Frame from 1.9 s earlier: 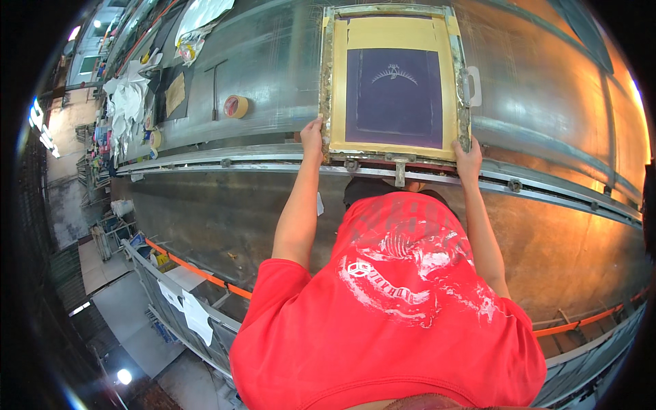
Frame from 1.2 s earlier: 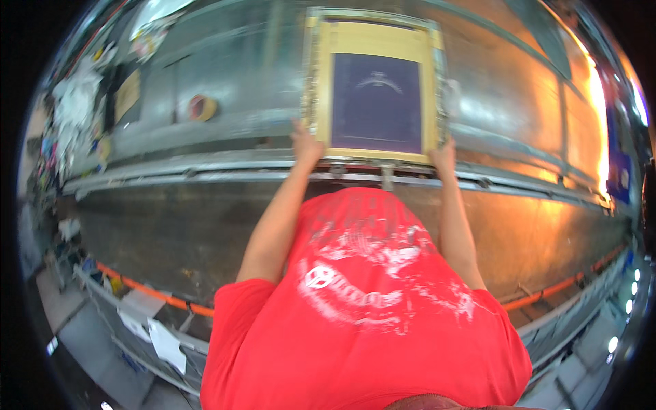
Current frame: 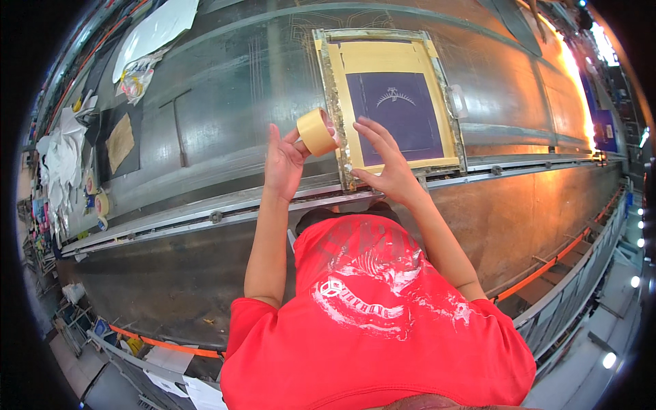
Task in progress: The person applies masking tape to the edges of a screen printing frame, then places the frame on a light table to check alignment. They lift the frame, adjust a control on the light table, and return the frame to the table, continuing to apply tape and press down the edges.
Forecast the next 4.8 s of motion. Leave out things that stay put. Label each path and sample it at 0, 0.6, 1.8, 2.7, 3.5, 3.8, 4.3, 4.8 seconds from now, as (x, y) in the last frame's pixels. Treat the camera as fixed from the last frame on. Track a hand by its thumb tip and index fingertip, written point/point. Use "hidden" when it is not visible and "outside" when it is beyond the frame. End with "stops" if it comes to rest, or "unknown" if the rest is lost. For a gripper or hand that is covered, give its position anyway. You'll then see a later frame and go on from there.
roll of yellow masking tape: (318, 132) (398, 162) (415, 186) (417, 190) (415, 192) (417, 187) stops
left hand: (274, 124)/(316, 120) (393, 188)/(386, 161) (407, 200)/(399, 188) (405, 201)/(394, 191) (406, 201)/(394, 190) (409, 200)/(400, 184) (409, 199)/(398, 183) (412, 194)/(400, 176)
right hand: (359, 169)/(359, 128) (398, 172)/(395, 141) (406, 191)/(405, 180) (407, 192)/(406, 177) (408, 193)/(409, 177) (412, 185)/(410, 174) (413, 191)/(410, 177) (419, 186)/(420, 184)

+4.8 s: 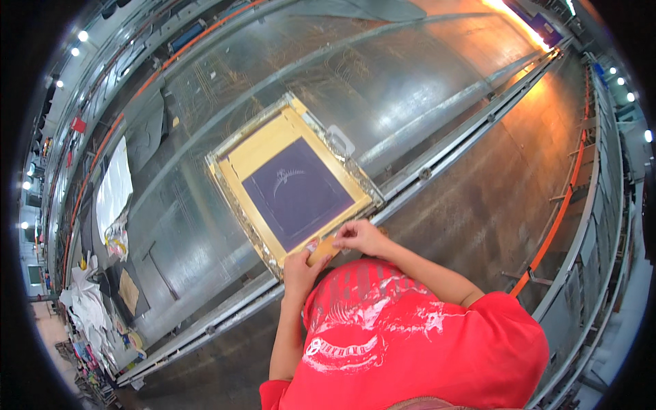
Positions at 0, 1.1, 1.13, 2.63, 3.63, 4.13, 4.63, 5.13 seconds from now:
roll of yellow masking tape: (313, 254) (260, 262) (260, 261) (258, 256) (171, 227) (169, 194) (242, 203) (248, 210)
strip of yellow masking tape: (328, 247) (317, 226) (317, 225) (314, 223) (235, 250) (210, 227) (263, 237) (268, 244)
left hand: (330, 257)/(316, 246) (270, 258)/(262, 262) (269, 257)/(262, 261) (261, 252)/(257, 254) (162, 219)/(176, 223) (170, 200)/(172, 194) (253, 212)/(248, 201) (250, 213)/(248, 204)
right hand: (337, 245)/(338, 242) (360, 191)/(366, 190) (360, 191)/(365, 189) (359, 188)/(364, 187) (321, 282)/(311, 276) (324, 225)/(330, 219) (232, 187)/(258, 173) (232, 189)/(257, 172)

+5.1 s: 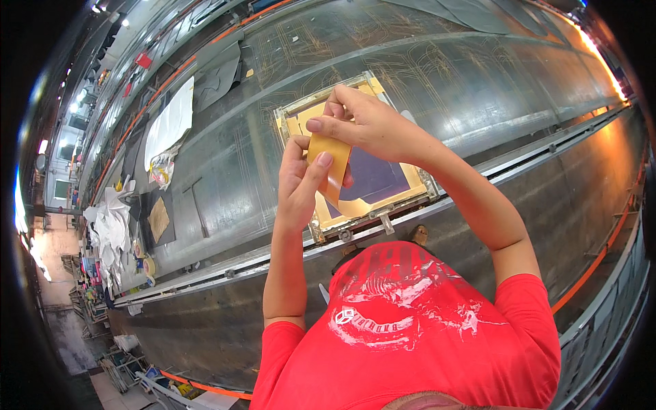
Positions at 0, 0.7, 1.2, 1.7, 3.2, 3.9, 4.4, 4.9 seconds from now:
roll of yellow masking tape: (328, 146) (354, 171) (309, 199) (277, 210) (241, 227) stops
strip of yellow masking tape: (332, 188) (360, 191) (379, 166) (361, 188) (381, 162) (368, 191) (368, 196) (370, 200)
left hand: (326, 152)/(324, 145) (334, 168)/(343, 168) (315, 195)/(315, 191) (280, 203)/(279, 202) (343, 200)/(341, 188) (316, 217)/(310, 214) (323, 223)/(321, 216) (323, 225)/(322, 222)
right hand: (316, 126)/(340, 121) (375, 154)/(347, 160) (449, 170)/(420, 131) (420, 166)/(420, 154) (432, 128)/(422, 95) (422, 174)/(423, 170) (423, 182)/(418, 177) (424, 186)/(417, 181)

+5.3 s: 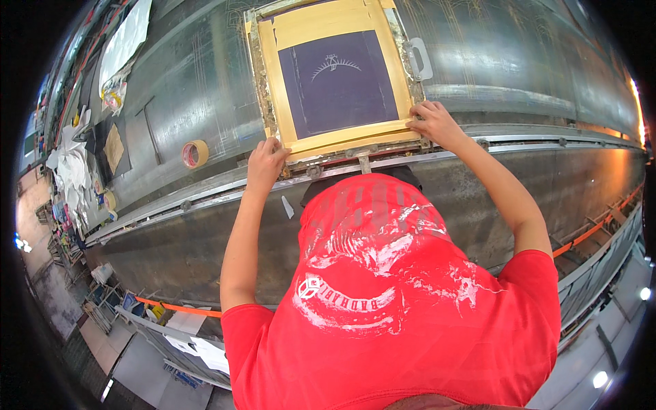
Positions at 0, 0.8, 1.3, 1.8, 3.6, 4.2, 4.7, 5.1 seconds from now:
left hand: (285, 156)/(288, 150) (284, 156)/(287, 154) (285, 146)/(280, 139) (280, 139)/(282, 141) (310, 157)/(294, 142) (293, 146)/(266, 134) (290, 146)/(270, 131) (282, 141)/(273, 128)
right hand: (416, 132)/(411, 126) (418, 131)/(415, 129) (399, 126)/(404, 118) (320, 144)/(328, 130) (416, 142)/(423, 118) (413, 120)/(430, 103) (361, 136)/(368, 139) (297, 152)/(299, 151)

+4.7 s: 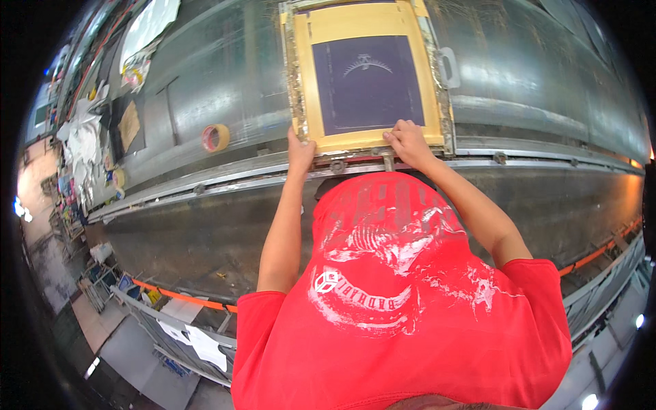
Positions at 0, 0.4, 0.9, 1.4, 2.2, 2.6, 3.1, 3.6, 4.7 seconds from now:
left hand: (312, 140)/(293, 123) (305, 133)/(296, 120) (320, 140)/(291, 123) (320, 138)/(291, 122) (336, 165)/(326, 147) (374, 162)/(367, 139) (311, 138)/(295, 122) (314, 139)/(292, 124) (317, 137)/(295, 123)
right hand: (384, 137)/(390, 141) (319, 146)/(320, 146) (423, 151)/(424, 137) (436, 152)/(435, 137) (432, 154)/(427, 137) (409, 151)/(400, 137) (439, 126)/(454, 105) (435, 126)/(454, 107) (437, 98)/(436, 97)

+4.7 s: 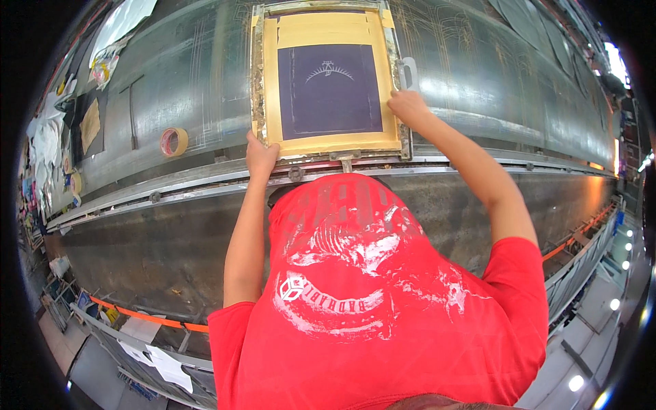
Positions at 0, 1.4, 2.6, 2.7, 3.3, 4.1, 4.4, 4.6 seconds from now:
right hand: (395, 108)/(394, 107) (400, 115)/(397, 111) (404, 125)/(401, 116) (403, 125)/(400, 116) (423, 166)/(421, 160) (418, 231)/(418, 230) (407, 228)/(406, 224) (404, 224)/(407, 223)

